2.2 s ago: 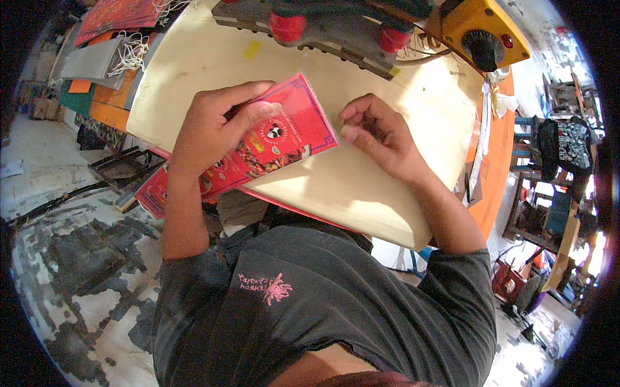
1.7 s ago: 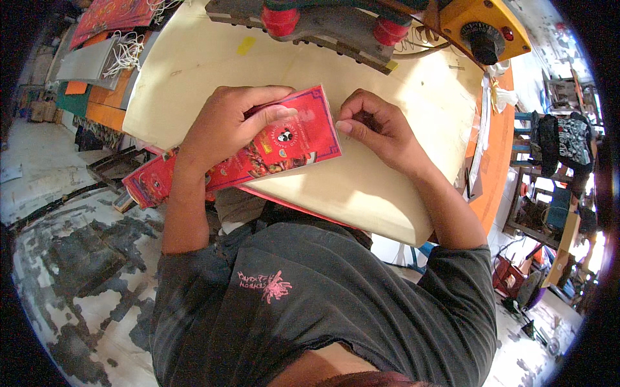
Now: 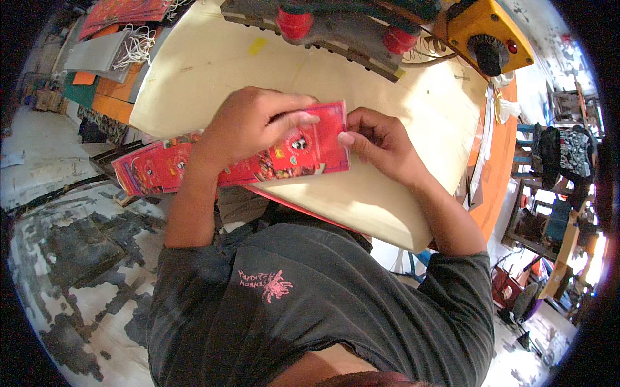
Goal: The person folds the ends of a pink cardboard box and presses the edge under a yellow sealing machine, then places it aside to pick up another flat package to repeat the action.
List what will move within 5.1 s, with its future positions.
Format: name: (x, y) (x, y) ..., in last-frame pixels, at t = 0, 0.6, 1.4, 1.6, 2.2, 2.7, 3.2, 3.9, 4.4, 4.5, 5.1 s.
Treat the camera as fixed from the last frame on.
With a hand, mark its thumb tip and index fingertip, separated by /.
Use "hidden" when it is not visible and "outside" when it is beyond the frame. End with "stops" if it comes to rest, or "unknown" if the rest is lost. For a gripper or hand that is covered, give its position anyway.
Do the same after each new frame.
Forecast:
long red printed card in clear plastic sleeve: (235, 157) (230, 147) (172, 110) (149, 107) (169, 75) (184, 74) (283, 147) (303, 177) (298, 172) (285, 165) (255, 156)
left hand: (305, 122)/(310, 106) (242, 106)/(239, 83) (118, 104)/(122, 89) (107, 102)/(116, 86) (145, 118)/(150, 106) (157, 129)/(160, 119) (240, 158)/(229, 156) (303, 153)/(294, 148) (287, 139)/(282, 136) (273, 132)/(270, 125) (259, 102)/(266, 76)
right hand: (341, 138)/(342, 137) (359, 129)/(350, 134) (340, 168)/(337, 164) (341, 164)/(335, 162) (341, 162)/(335, 161) (341, 166)/(334, 163) (357, 146)/(371, 76) (336, 182)/(319, 164) (334, 184)/(318, 167) (335, 184)/(314, 161) (331, 179)/(315, 164)

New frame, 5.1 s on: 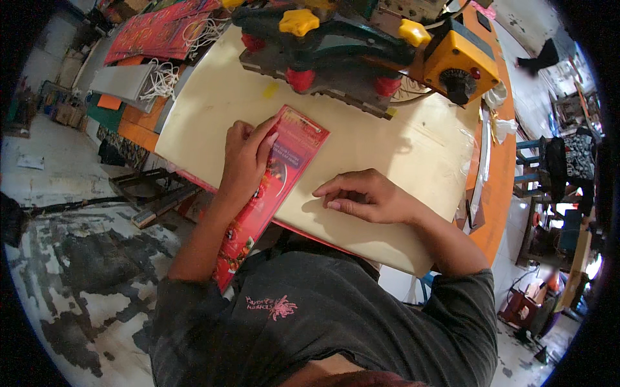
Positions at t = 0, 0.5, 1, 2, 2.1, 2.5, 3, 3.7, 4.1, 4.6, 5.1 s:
long red printed card in clear plastic sleeve: (268, 189) (263, 195) (278, 200) (285, 203) stops
left hand: (272, 141)/(277, 117) (287, 124)/(297, 103) (304, 117)/(312, 91) (307, 116)/(316, 95) (307, 117)/(317, 94) (308, 113)/(318, 91) (310, 115)/(319, 95) (311, 114)/(319, 93) (312, 114)/(319, 90) (310, 115)/(319, 91) (306, 125)/(312, 102)
right hand: (335, 208)/(321, 195) (339, 203)/(329, 197) stops

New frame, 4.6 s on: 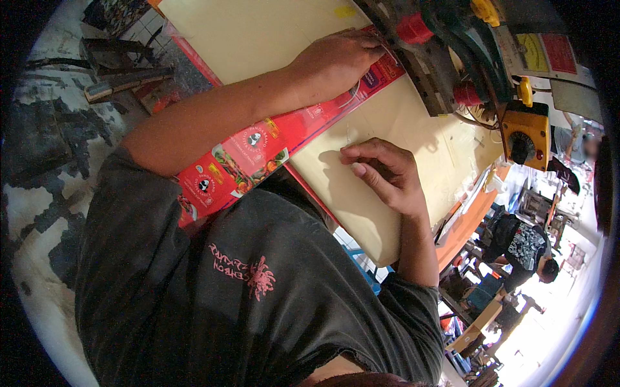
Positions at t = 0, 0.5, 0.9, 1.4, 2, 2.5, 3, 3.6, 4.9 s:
long red printed card in clear plastic sleeve: (285, 132) (285, 133) (282, 130) (282, 129) (282, 128) (280, 129) (279, 130) (277, 134) (288, 100)
left hand: (367, 61)/(392, 47) (358, 67)/(377, 52) (332, 110)/(351, 86) (333, 110)/(352, 86) (335, 109)/(353, 86) (338, 110)/(353, 86) (334, 110)/(353, 84) (357, 92)/(364, 62) (312, 142)/(372, 116)
right hand: (356, 167)/(349, 153) (357, 168)/(348, 154) (354, 170)/(348, 159) (354, 173)/(351, 169) (353, 175)/(353, 171) (355, 175)/(354, 172) (353, 174)/(354, 171) (355, 175)/(354, 172) (413, 127)/(413, 116)

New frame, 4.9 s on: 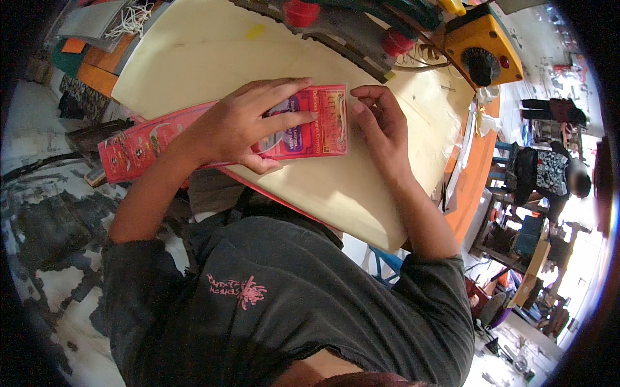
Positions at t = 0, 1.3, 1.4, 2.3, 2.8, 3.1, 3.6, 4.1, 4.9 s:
long red printed card in clear plastic sleeve: (232, 134) (228, 137) (227, 138) (221, 145) (221, 147) (225, 140) (225, 129) (223, 129) (223, 116)
left hand: (272, 160)/(311, 114) (271, 169)/(310, 131) (271, 170)/(311, 133) (277, 176)/(321, 140) (280, 171)/(322, 137) (275, 172)/(315, 135) (266, 156)/(306, 118) (264, 155)/(306, 116) (264, 142)/(307, 97)
right hand: (360, 105)/(358, 94) (356, 110)/(354, 114) (357, 110)/(352, 113) (356, 113)/(358, 114) (353, 112)/(358, 117) (357, 109)/(354, 115) (346, 123)/(344, 126) (345, 122)/(344, 125) (347, 128)/(347, 130)

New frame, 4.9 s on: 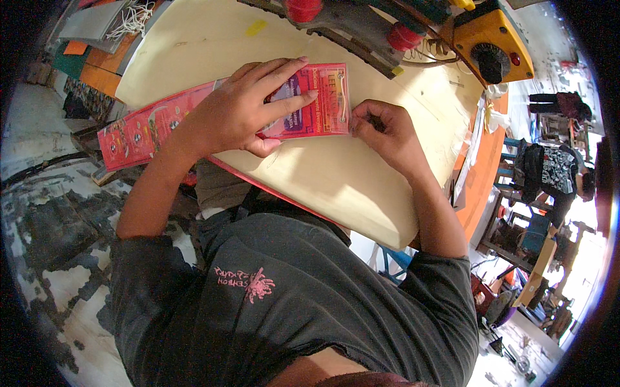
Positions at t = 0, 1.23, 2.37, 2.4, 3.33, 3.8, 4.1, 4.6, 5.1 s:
long red printed card in clear plastic sleeve: (229, 113) (224, 112) (223, 120) (224, 121) (227, 129) (229, 129) stops
left hand: (271, 139)/(314, 94) (269, 134)/(309, 90) (283, 140)/(310, 103) (284, 142)/(310, 105) (300, 145)/(324, 110) (345, 101)/(339, 92) (342, 103)/(338, 95) (344, 108)/(341, 100) (356, 107)/(352, 96)
right hand: (355, 124)/(355, 127) (355, 132)/(358, 132) (363, 111)/(362, 109) (363, 109)/(362, 107) (361, 114)/(359, 115) (364, 117)/(359, 118) (362, 106)/(359, 107) (364, 108)/(359, 110) (364, 111)/(365, 115)

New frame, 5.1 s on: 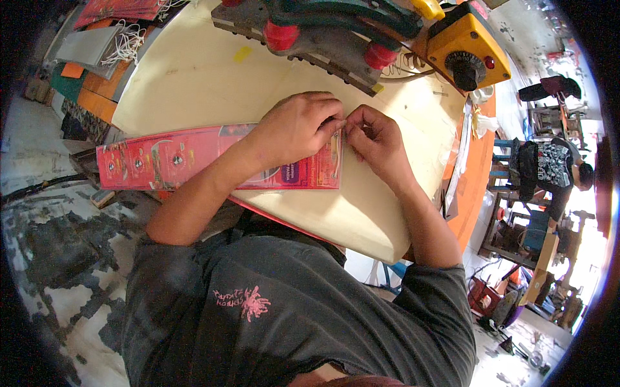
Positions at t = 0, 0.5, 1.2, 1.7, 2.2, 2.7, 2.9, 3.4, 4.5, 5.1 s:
left hand: (340, 126)/(336, 115) (339, 127)/(338, 117) (340, 130)/(337, 119) (341, 125)/(336, 118) (340, 125)/(334, 116) (338, 124)/(334, 116) (339, 127)/(334, 114) (344, 128)/(334, 121) (349, 137)/(334, 134) (338, 130)/(331, 126)
right hand: (349, 130)/(350, 133) (349, 127)/(351, 132) (354, 130)/(352, 133) (355, 145)/(349, 145) (357, 139)/(351, 144) (354, 143)/(349, 144) (354, 142)/(348, 144) (345, 138)/(347, 140) (345, 137)/(352, 133) (358, 137)/(353, 138)

